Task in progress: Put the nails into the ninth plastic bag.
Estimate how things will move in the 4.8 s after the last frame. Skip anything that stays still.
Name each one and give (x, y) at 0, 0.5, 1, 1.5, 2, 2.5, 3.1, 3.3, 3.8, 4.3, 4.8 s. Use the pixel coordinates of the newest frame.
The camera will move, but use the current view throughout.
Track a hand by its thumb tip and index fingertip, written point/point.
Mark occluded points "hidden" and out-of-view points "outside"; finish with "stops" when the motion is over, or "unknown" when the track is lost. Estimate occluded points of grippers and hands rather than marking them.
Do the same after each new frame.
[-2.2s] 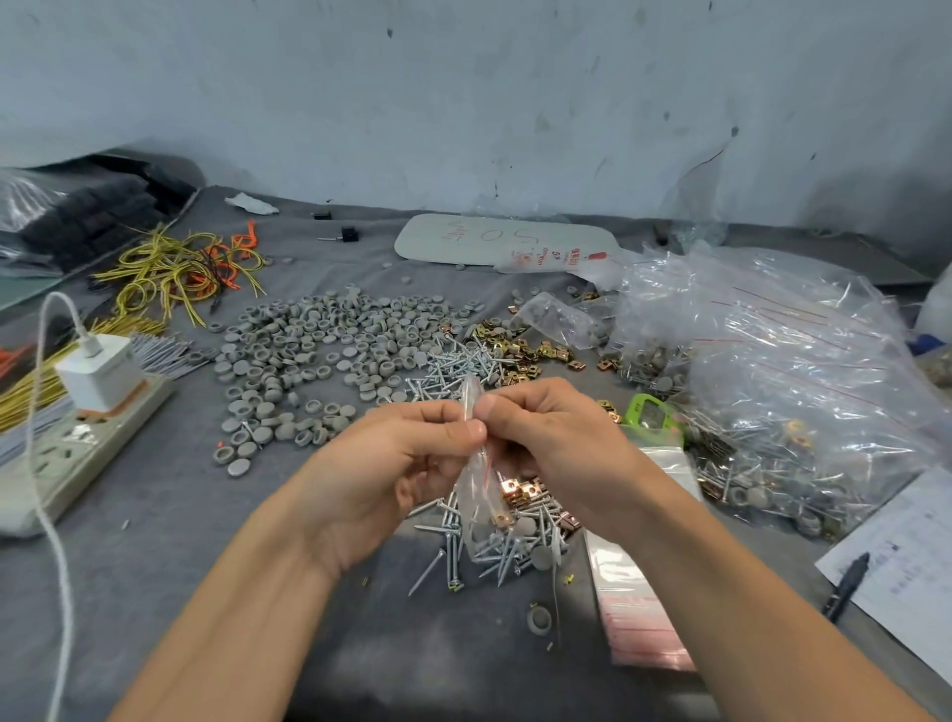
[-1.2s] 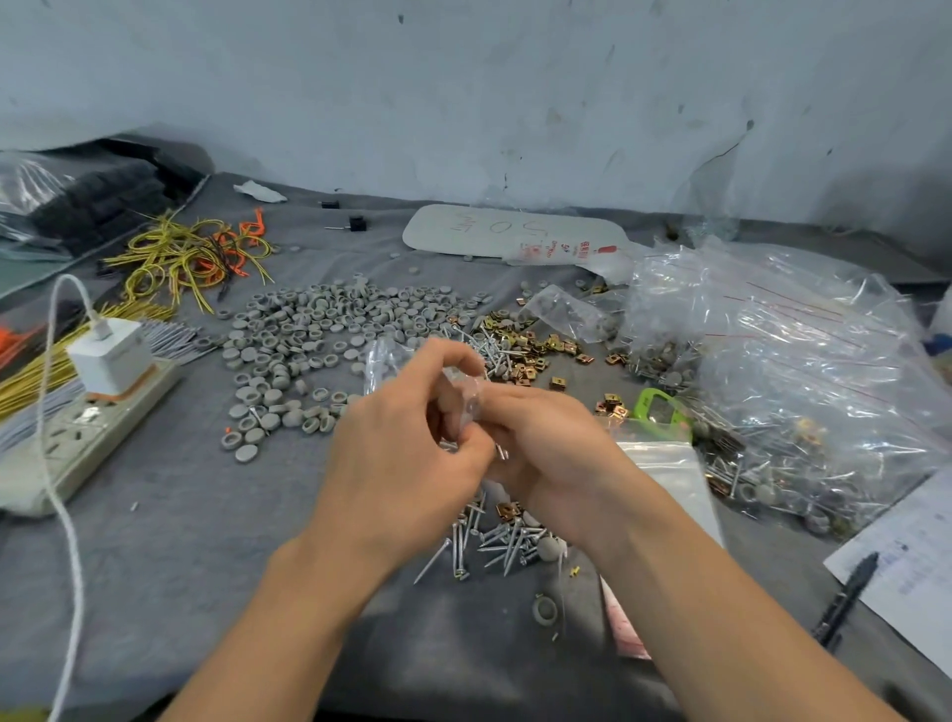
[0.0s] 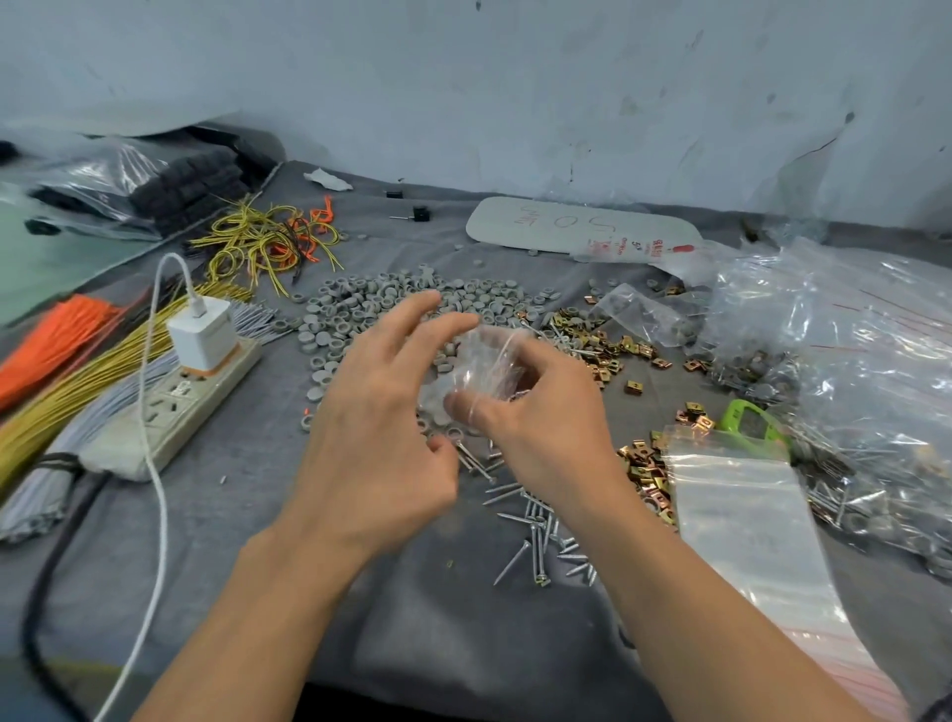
small clear zip bag: (479, 372) (386, 435) (349, 415) (392, 424) (374, 381) (375, 407) (391, 389) (364, 379) (398, 407) (357, 382) (364, 393)
left hand: (441, 443)/(471, 322) (408, 479)/(418, 365) (360, 451)/(355, 368) (415, 455)/(409, 374) (393, 424)/(387, 353) (363, 440)/(386, 363) (408, 425)/(402, 357) (378, 414)/(368, 342) (403, 430)/(416, 363) (365, 414)/(360, 340) (371, 420)/(365, 351)
right hand: (443, 392)/(471, 338) (382, 478)/(363, 398) (426, 443)/(427, 433) (392, 428)/(395, 415) (463, 399)/(451, 402) (433, 441)/(440, 445) (435, 374)/(418, 369) (453, 426)/(421, 400) (391, 412)/(381, 421) (418, 434)/(414, 428) (411, 432)/(424, 441)

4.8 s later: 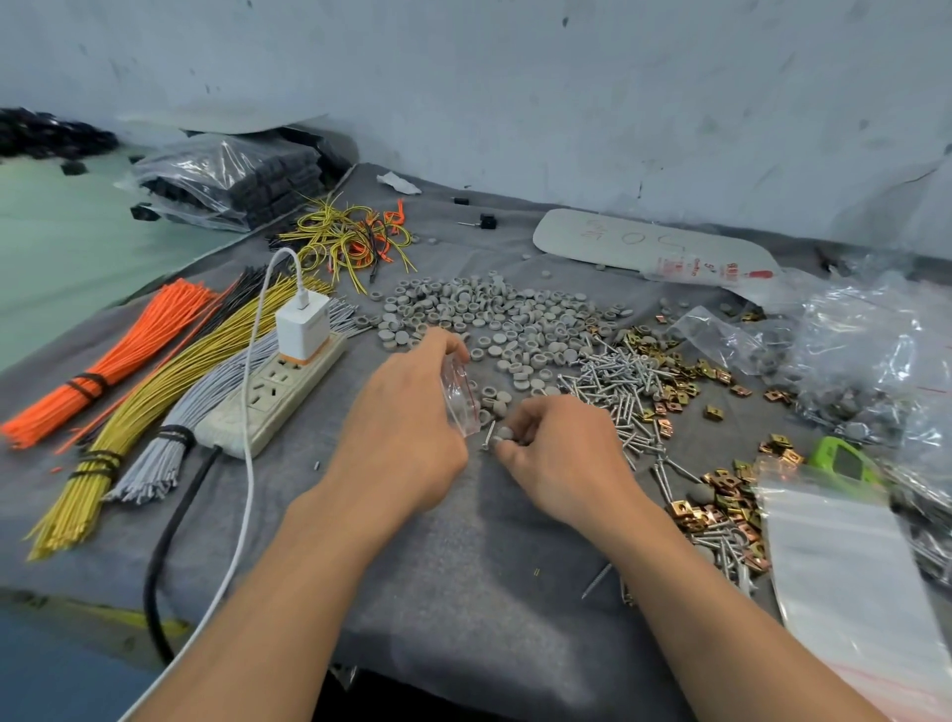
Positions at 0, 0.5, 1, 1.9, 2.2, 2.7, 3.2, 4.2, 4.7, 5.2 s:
small clear zip bag: (460, 396) (473, 406) (458, 385) (484, 396) (450, 385) (437, 390) (475, 403) (561, 432) (530, 419) (550, 430)
gray plastic cap: (503, 433) (503, 406) hidden hidden hidden hidden hidden hidden hidden hidden
left hand: (462, 422)/(466, 355) (472, 426)/(476, 364) (474, 406)/(466, 348) (481, 432)/(494, 379) (460, 382)/(452, 347) (438, 401)/(430, 351) (510, 441)/(509, 391) (574, 460)/(584, 411) (531, 443)/(535, 390) (560, 445)/(553, 402)
right hand: (493, 437)/(507, 448) (502, 406)/(523, 431) (512, 421)/(511, 426) (467, 417)/(468, 415) (510, 386)/(500, 367) (518, 429)/(492, 422) (482, 427)/(472, 418) (554, 424)/(579, 470) (605, 447)/(608, 442) (635, 409)/(636, 417)

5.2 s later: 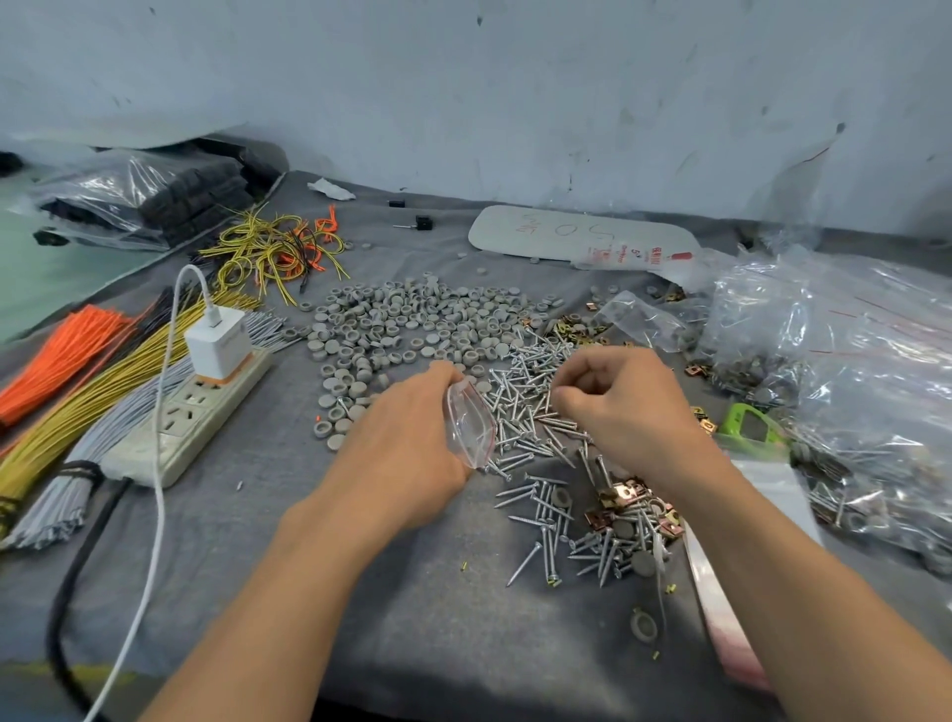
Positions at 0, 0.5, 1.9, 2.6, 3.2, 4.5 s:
small clear zip bag: (470, 424) (491, 410) (535, 417) (531, 419) (538, 429) (509, 409)
left hand: (482, 439)/(470, 397) (517, 433)/(497, 383) (546, 441)/(541, 392) (533, 434)/(536, 391) (557, 458)/(579, 409) (521, 430)/(520, 381)
right hand: (552, 396)/(552, 403) (517, 394)/(497, 384) (565, 388)/(545, 384) (585, 465)/(581, 444) (546, 429)/(540, 444) (575, 406)/(580, 422)

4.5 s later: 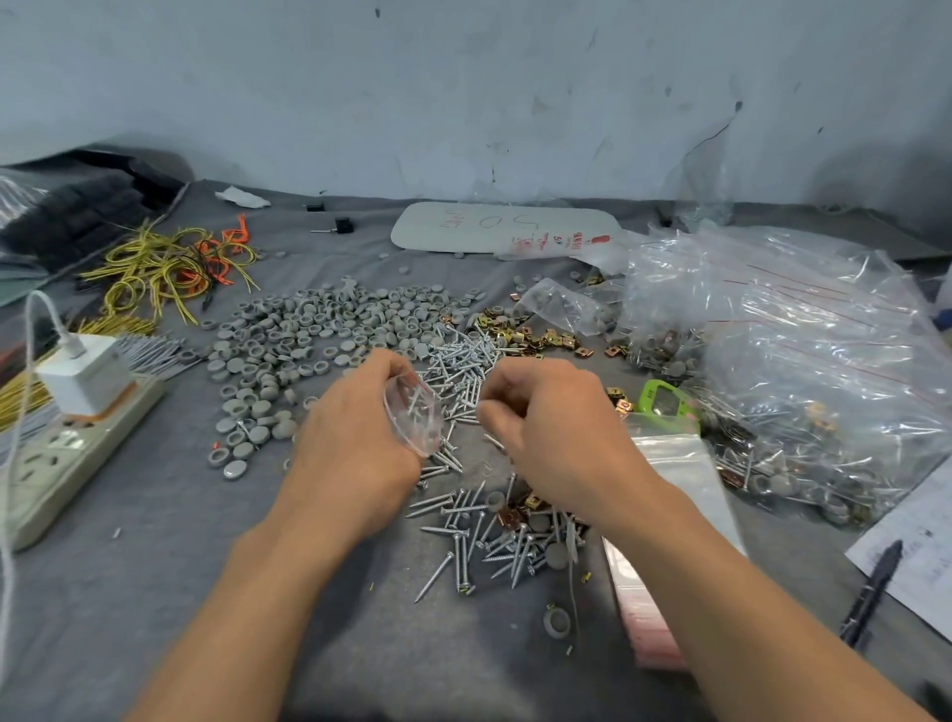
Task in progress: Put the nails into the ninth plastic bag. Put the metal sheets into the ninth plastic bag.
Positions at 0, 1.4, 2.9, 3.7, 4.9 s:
small clear zip bag: (414, 412) (434, 426) (415, 415) (444, 425) (451, 423)
left hand: (431, 433)/(420, 383) (456, 451)/(456, 393) (413, 434)/(416, 387) (468, 468)/(467, 384) (464, 439)/(448, 399)
right hand: (480, 402)/(483, 418) (440, 415)/(434, 408) (483, 497)/(460, 508) (449, 449)/(426, 384) (565, 495)/(541, 504)

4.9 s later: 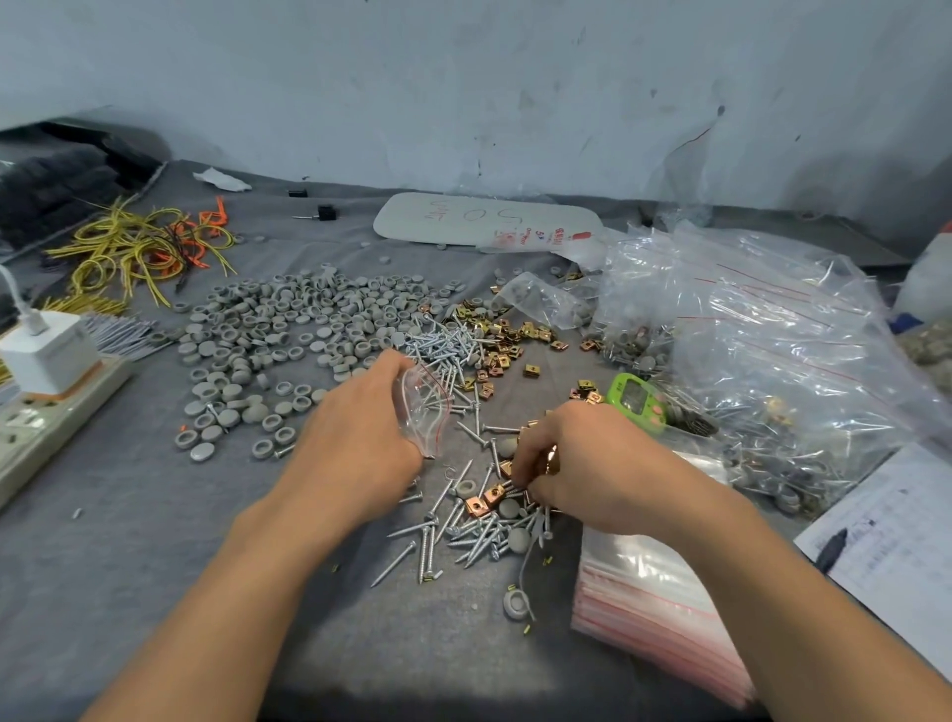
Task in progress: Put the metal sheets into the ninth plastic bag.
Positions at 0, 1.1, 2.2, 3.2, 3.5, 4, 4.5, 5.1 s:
small clear zip bag: (422, 409) (417, 413) (412, 404) (420, 414) (413, 407) (409, 396) (413, 395) (420, 395)
bunch of brass metal clips: (550, 460) hidden (457, 376) hidden hidden hidden hidden hidden
left hand: (435, 425)/(420, 386) (425, 422)/(412, 391) (426, 401)/(400, 383) (411, 418)/(420, 395) (416, 424)/(415, 394) (419, 432)/(422, 389) (417, 439)/(426, 395) (439, 436)/(426, 371)
right hand: (532, 482)/(507, 490) (511, 427)/(529, 444) (461, 384)/(447, 357) (432, 422)/(400, 410) (421, 414)/(400, 412) (409, 402)/(413, 414) (410, 399)/(402, 415) (446, 365)/(441, 373)

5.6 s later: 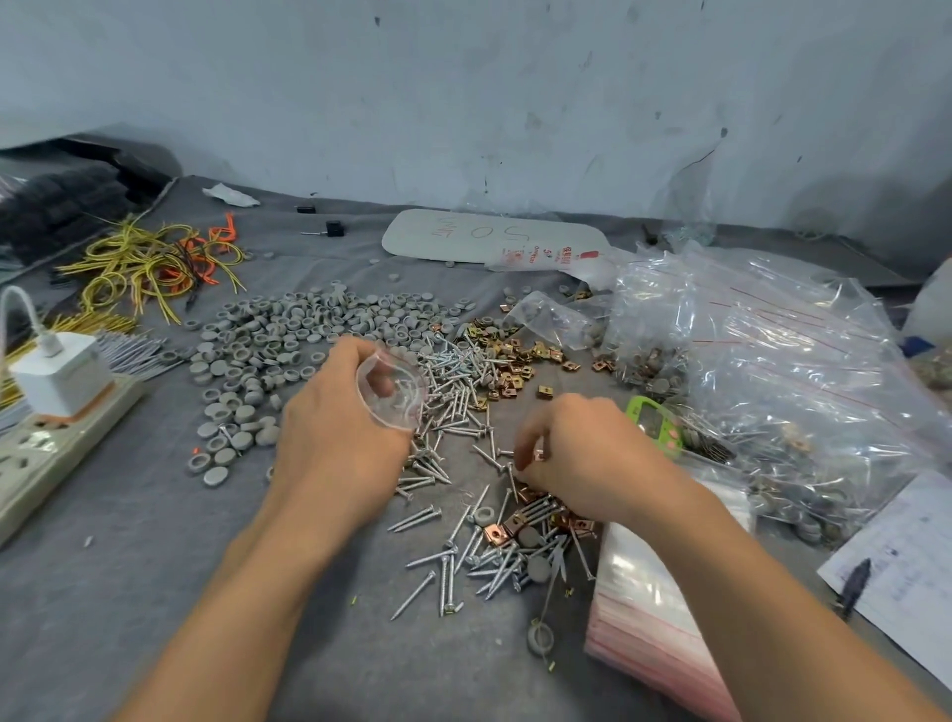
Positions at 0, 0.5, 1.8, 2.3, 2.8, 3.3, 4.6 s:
small clear zip bag: (390, 392) (379, 400) (443, 421) (436, 420) (448, 457) (455, 471) (430, 479)
brass metal clip: hidden hidden hidden (496, 418) (492, 419) (487, 420) (466, 403)
left hand: (403, 407)/(393, 375) (393, 413)/(374, 378) (440, 430)/(439, 395) (430, 430)/(431, 393) (486, 447)/(492, 429) (495, 434)/(486, 411) (464, 416)/(465, 406)
right hand: (522, 464)/(515, 464) (496, 405)/(476, 383) (491, 410)/(481, 391) (486, 443)/(473, 429) (480, 455)/(471, 466) (491, 417)/(477, 428) (461, 412)/(462, 410)

